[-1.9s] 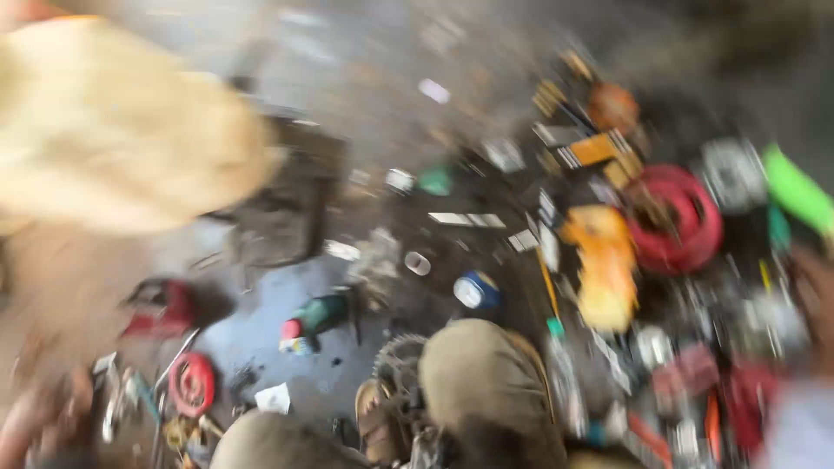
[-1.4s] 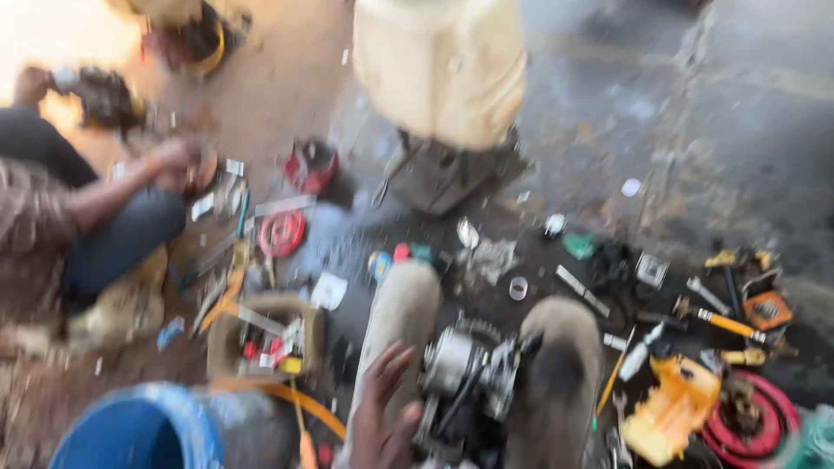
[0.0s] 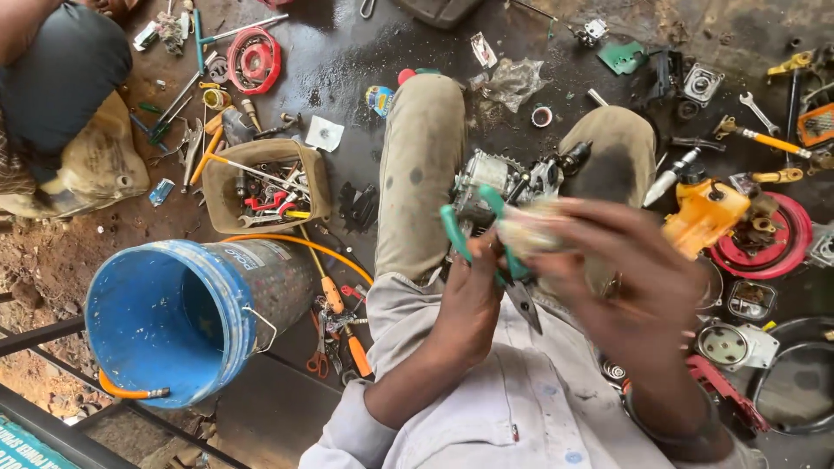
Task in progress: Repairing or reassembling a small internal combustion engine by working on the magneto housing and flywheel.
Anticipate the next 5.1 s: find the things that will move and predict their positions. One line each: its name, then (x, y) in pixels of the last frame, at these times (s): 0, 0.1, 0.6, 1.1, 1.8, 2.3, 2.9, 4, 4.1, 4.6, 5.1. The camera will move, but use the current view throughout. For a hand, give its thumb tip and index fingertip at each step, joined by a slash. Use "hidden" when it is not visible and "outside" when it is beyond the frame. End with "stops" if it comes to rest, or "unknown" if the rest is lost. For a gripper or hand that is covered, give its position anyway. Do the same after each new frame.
green-handled needle-nose pliers: (502, 264) (485, 250) (504, 302) (513, 289) (559, 281) (740, 221) (543, 263) (543, 252) (551, 243) (548, 280) (557, 280)
small crumpled multicoloured rag: (528, 231) (500, 235) (521, 233) (511, 258) (505, 214) (387, 205) (415, 230) (447, 226) (447, 224) (447, 220) (479, 217)
left hand: (472, 245)/(512, 256) (465, 253)/(513, 253) (459, 271)/(526, 298) (453, 265)/(556, 241) (493, 217)/(530, 210) (417, 222)/(419, 197) (427, 230)/(431, 214) (463, 239)/(467, 214) (460, 245)/(468, 217) (454, 244)/(465, 218) (495, 253)/(483, 241)
right hand: (554, 250)/(559, 221) (515, 262)/(517, 239) (548, 260)/(543, 253) (555, 301)/(548, 270) (587, 304)/(592, 285) (710, 288)/(715, 303) (567, 296)/(566, 277) (569, 264)/(578, 244) (566, 266)/(586, 247) (570, 321)/(554, 284) (577, 317)/(568, 286)

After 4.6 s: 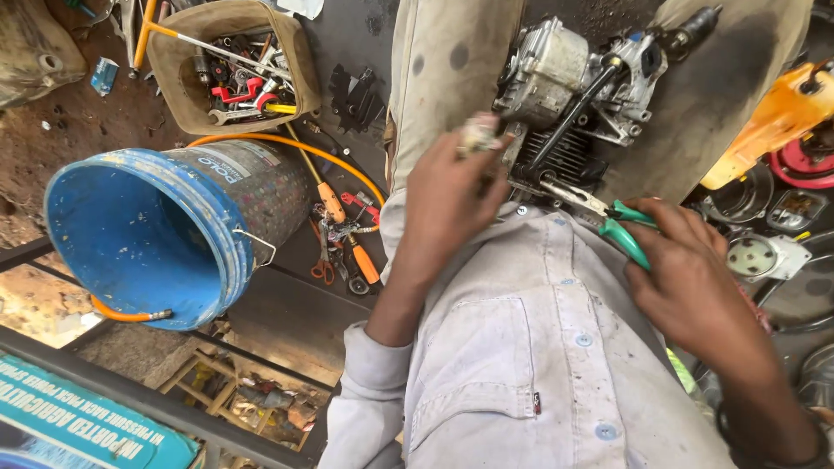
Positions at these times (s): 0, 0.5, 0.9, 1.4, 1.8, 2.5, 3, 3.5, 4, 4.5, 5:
green-handled needle-nose pliers: (606, 216) (617, 216) (624, 219) (615, 226) (583, 207) (567, 215) (569, 209) (574, 234) (550, 194) (566, 198) (556, 183)
small crumpled multicoloured rag: (480, 135) (521, 128) (529, 135) (550, 81) (492, 70) (454, 126) (508, 204) (584, 223) (599, 206) (608, 197) (610, 197)
bent black rubber hose: (573, 112) (573, 112) (573, 112) (573, 112) (573, 112) (577, 142) (587, 135) (613, 144) (584, 120) (595, 129) (600, 113)
small silver engine block: (573, 104) (569, 105) (581, 97) (615, 91) (586, 100) (570, 90) stops
left hand: (488, 171)/(507, 132) (539, 180)/(524, 162) (545, 168)/(527, 173) (550, 136)/(583, 94) (515, 115)/(536, 77) (492, 154)/(499, 128) (545, 242)/(525, 216) (546, 246)/(548, 231) (563, 219)/(574, 188) (576, 228)/(566, 216) (581, 239)/(558, 210)
right hand: (629, 270)/(613, 222) (637, 264)/(630, 225) (638, 266)/(629, 231) (630, 268)/(613, 236) (594, 250)/(587, 219) (587, 244)/(594, 254) (601, 232)/(604, 244) (593, 262)/(590, 262) (603, 259)/(596, 249) (634, 260)/(627, 253) (619, 224)/(597, 230)

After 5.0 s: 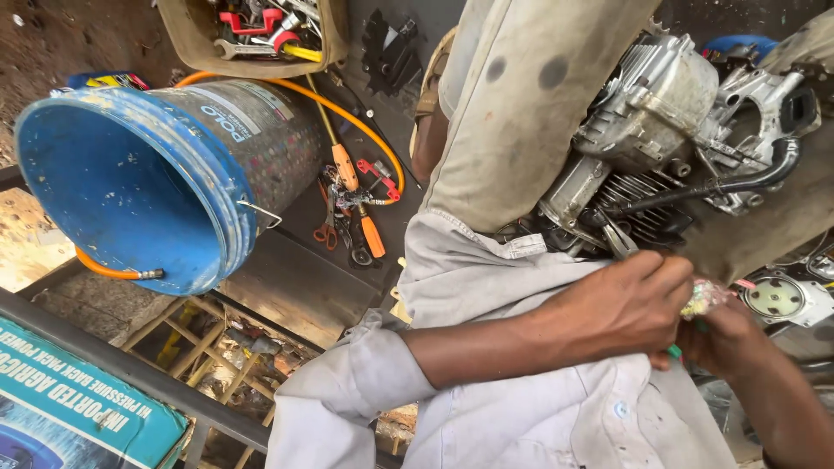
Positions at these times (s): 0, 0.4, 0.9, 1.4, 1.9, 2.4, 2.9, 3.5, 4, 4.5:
green-handled needle-nose pliers: (625, 248) (625, 230) (625, 241) (716, 281) (721, 365) (739, 387) outside outside outside outside
small crumpled multicoloured rag: (701, 298) (698, 277) (696, 293) (701, 364) (740, 287) (746, 326) (751, 305) (822, 361) outside outside
bent black rubber hose: (710, 190) (709, 171) (705, 207) (735, 188) (722, 322) (768, 357) (805, 340) outside outside outside
left hand: (653, 335)/(630, 294) (652, 296)/(645, 272) (643, 303)/(631, 286) (657, 348)/(714, 321) (779, 374)/outside (792, 422)/(824, 358) (812, 375)/(825, 316) outside outside outside
right hand: (687, 305)/(656, 302) (657, 292)/(684, 272) (657, 309)/(670, 299) (690, 340)/(697, 321) (720, 395)/(732, 328) (736, 434)/(701, 362) (807, 408)/outside outside outside outside

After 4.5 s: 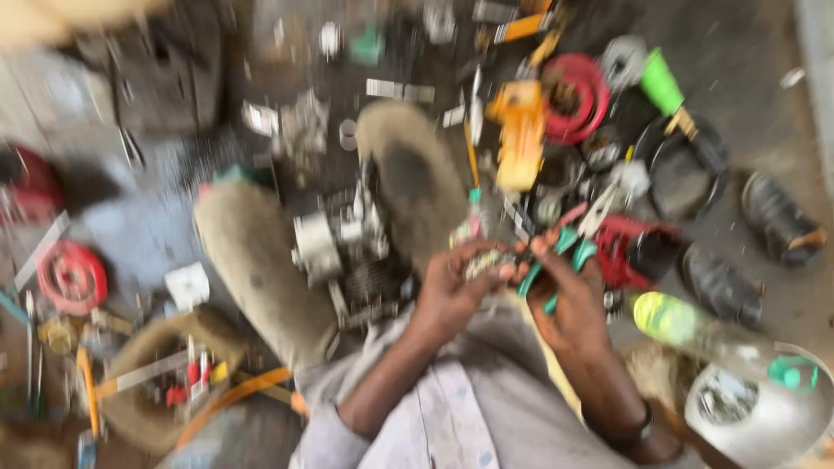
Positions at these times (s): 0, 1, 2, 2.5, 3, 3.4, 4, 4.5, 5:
green-handled needle-nose pliers: (579, 241) (560, 239) (533, 251) (524, 247) (528, 236) (515, 239) (481, 258) (482, 265) (529, 221)
small crumpled multicoloured rag: (472, 250) (410, 231) hidden hidden (400, 258) (375, 252) (350, 264) (332, 276) (255, 291)
bent black rubber hose: (508, 261) (444, 234) (451, 244) (420, 246) (421, 239) (363, 248) (358, 292) (346, 304) (266, 314)
left hand: (506, 276)/(511, 257) (414, 206)/(409, 211) (421, 214)/(434, 216) (432, 252)/(413, 237) (418, 253)/(406, 217) (413, 252)/(409, 237) (413, 260)/(394, 254) (396, 261)/(376, 259) (312, 267)/(287, 271)
right hand: (541, 251)/(549, 244) (509, 255)/(531, 243) (517, 257)/(517, 245) (496, 273)/(502, 261) (487, 268)/(500, 250) (491, 260)/(503, 237) (487, 280)/(483, 254) (470, 277)/(488, 269) (512, 231)/(530, 248)

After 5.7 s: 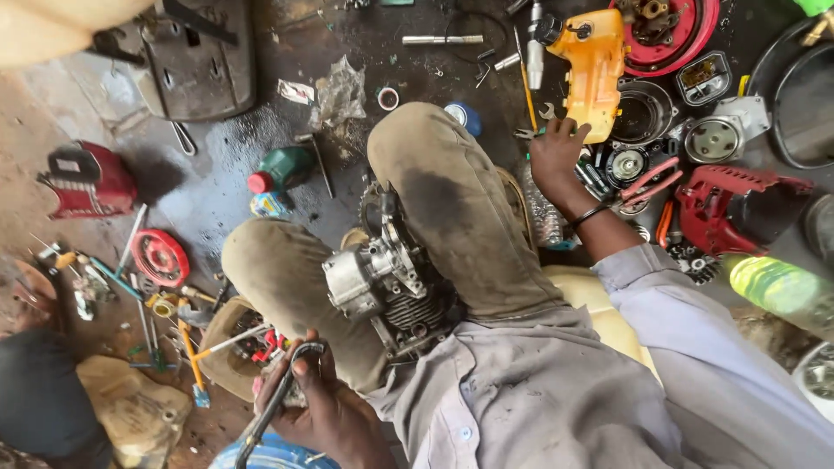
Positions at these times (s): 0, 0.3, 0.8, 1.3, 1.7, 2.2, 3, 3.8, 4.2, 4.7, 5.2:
green-handled needle-nose pliers: (537, 133) (544, 141) (475, 295) (443, 337) (436, 348) (477, 307) (471, 328) (468, 348) (449, 358) (438, 360) (417, 370)
small crumpled multicoloured rag: (267, 384) (306, 317) (334, 341) (364, 366) (360, 370) (369, 341) (339, 366) (318, 378) (309, 390) (274, 404) (283, 398)
bent black rubber hose: (274, 401) (303, 338) (395, 334) (366, 344) (369, 346) (401, 297) (401, 363) (367, 322) (384, 346) (375, 424) (392, 447)
left hand: (298, 364)/(282, 364) (360, 312)/(339, 304) (436, 351)/(424, 341) (424, 364)/(398, 351) (420, 367)/(395, 352) (413, 340)/(393, 337) (414, 357)/(349, 327) (383, 370)/(339, 349) (360, 382)/(355, 357) (304, 445)/(328, 400) (305, 451)/(330, 396)
right hand: (548, 156)/(549, 150) (559, 164)/(561, 159) (504, 316)/(463, 287) (472, 363)/(436, 332) (450, 363)/(439, 344) (477, 336)/(472, 330) (483, 348)/(479, 353) (471, 371)/(486, 382) (446, 387)/(461, 385) (498, 383)/(446, 356) (477, 378)/(413, 365)

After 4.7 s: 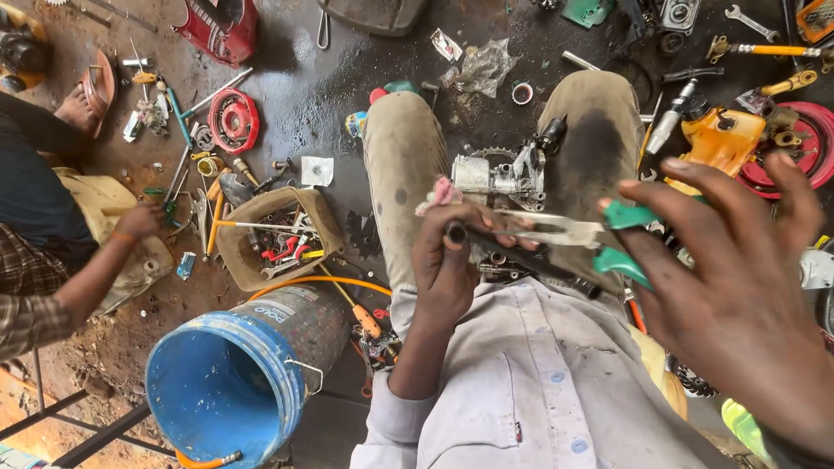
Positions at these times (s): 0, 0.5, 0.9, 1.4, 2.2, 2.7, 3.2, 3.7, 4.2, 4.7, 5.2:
green-handled needle-nose pliers: (602, 237) (558, 247) (558, 243) (556, 241) (565, 265) (535, 255) (541, 250) (538, 251) (534, 256) (545, 267) (535, 266)
small crumpled multicoloured rag: (440, 198) (448, 199) (446, 196) (444, 199) (434, 225) (455, 219) (460, 223) (455, 229) (447, 235) (444, 236) (451, 251)
bent black rubber hose: (521, 258) (523, 286) (518, 279) (509, 275) (452, 264) (453, 296) (444, 304) (439, 307) (433, 309) (427, 314) (425, 326)
left hand: (452, 241)/(478, 225) (446, 249)/(479, 224) (449, 242)/(476, 214) (449, 237)/(476, 215) (452, 251)/(462, 242) (464, 243)/(485, 239) (450, 248)/(474, 261) (444, 252)/(465, 262) (439, 261)/(468, 240) (438, 266)/(465, 263) (434, 278)/(467, 276)
right hand: (642, 281)/(627, 228) (608, 278)/(569, 235) (613, 275)/(571, 234) (554, 259)/(580, 243) (556, 298)/(565, 284) (533, 283)/(529, 253) (556, 275)/(540, 237) (568, 274)/(547, 240) (557, 274)/(527, 232) (566, 270)/(563, 263) (555, 278)/(522, 233)

